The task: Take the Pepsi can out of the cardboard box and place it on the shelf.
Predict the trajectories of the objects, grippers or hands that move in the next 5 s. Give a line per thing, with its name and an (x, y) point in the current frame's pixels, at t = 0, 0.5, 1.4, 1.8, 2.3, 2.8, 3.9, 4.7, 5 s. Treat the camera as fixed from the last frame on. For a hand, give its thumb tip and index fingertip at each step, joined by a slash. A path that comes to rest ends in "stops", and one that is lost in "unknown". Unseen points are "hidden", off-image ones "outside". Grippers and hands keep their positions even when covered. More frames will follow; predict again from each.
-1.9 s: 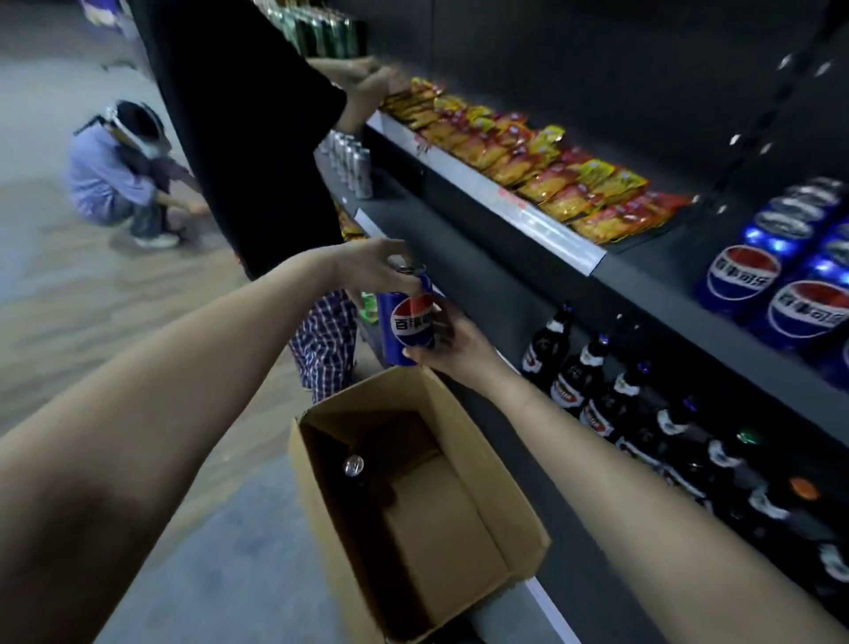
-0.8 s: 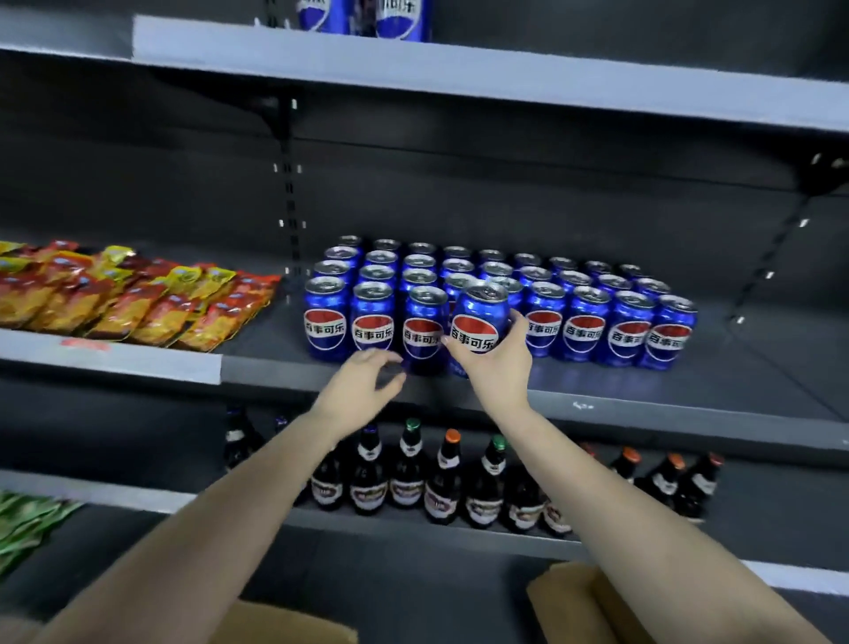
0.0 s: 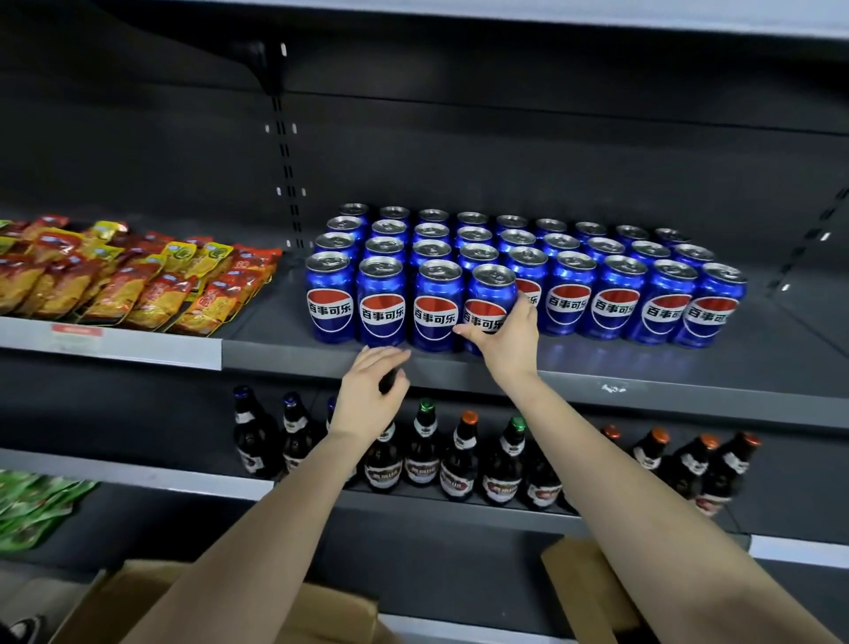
blue Pepsi can: hidden hidden outside outside outside (58, 578) (551, 313) (567, 318) (567, 318)
left hand: (398, 372)/(408, 351) (395, 394)/(393, 351) outside outside outside (91, 535)/(46, 478) (483, 368)/(482, 367) (638, 337)/(632, 319) (672, 296)/(654, 263)
right hand: (454, 327)/(510, 292) (434, 325)/(495, 282) outside outside outside/(115, 642) (57, 628)/(96, 559) (524, 330)/(542, 299) (712, 320)/(759, 297) (749, 309)/(797, 277)

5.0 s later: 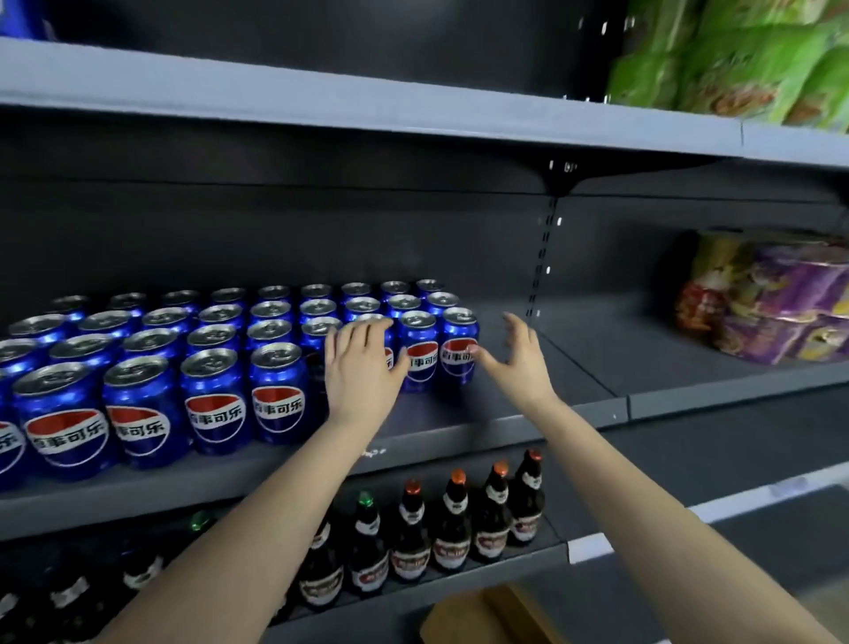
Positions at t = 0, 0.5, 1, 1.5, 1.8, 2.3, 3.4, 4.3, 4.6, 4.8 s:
blue Pepsi can: (419, 349) (425, 347) (417, 339) (329, 388) (330, 387) (340, 396) stops
blue Pepsi can: (459, 345) (460, 341) (461, 330) (383, 373) (384, 376) stops
blue Pepsi can: (442, 304) (442, 304) (442, 304) (442, 304) (442, 304) (442, 304) (435, 342) (419, 348) stops
blue Pepsi can: (428, 288) (428, 288) (428, 288) (428, 288) (428, 288) (428, 288) (428, 288) (433, 302) (431, 306) (447, 317)
left hand: (403, 347)/(386, 318) (444, 349)/(403, 313) (434, 341)/(398, 285) (352, 382)/(317, 331) (356, 378)/(319, 323) (410, 292)/(393, 268) (373, 302)/(368, 291) stops
right hand: (471, 346)/(503, 312) (448, 361)/(466, 341) (445, 352)/(472, 332) (367, 395)/(401, 362) (367, 401)/(398, 360) (464, 313)/(478, 292) (430, 337)/(440, 291) (430, 296)/(423, 276) (421, 310)/(420, 286) (440, 315)/(439, 290)

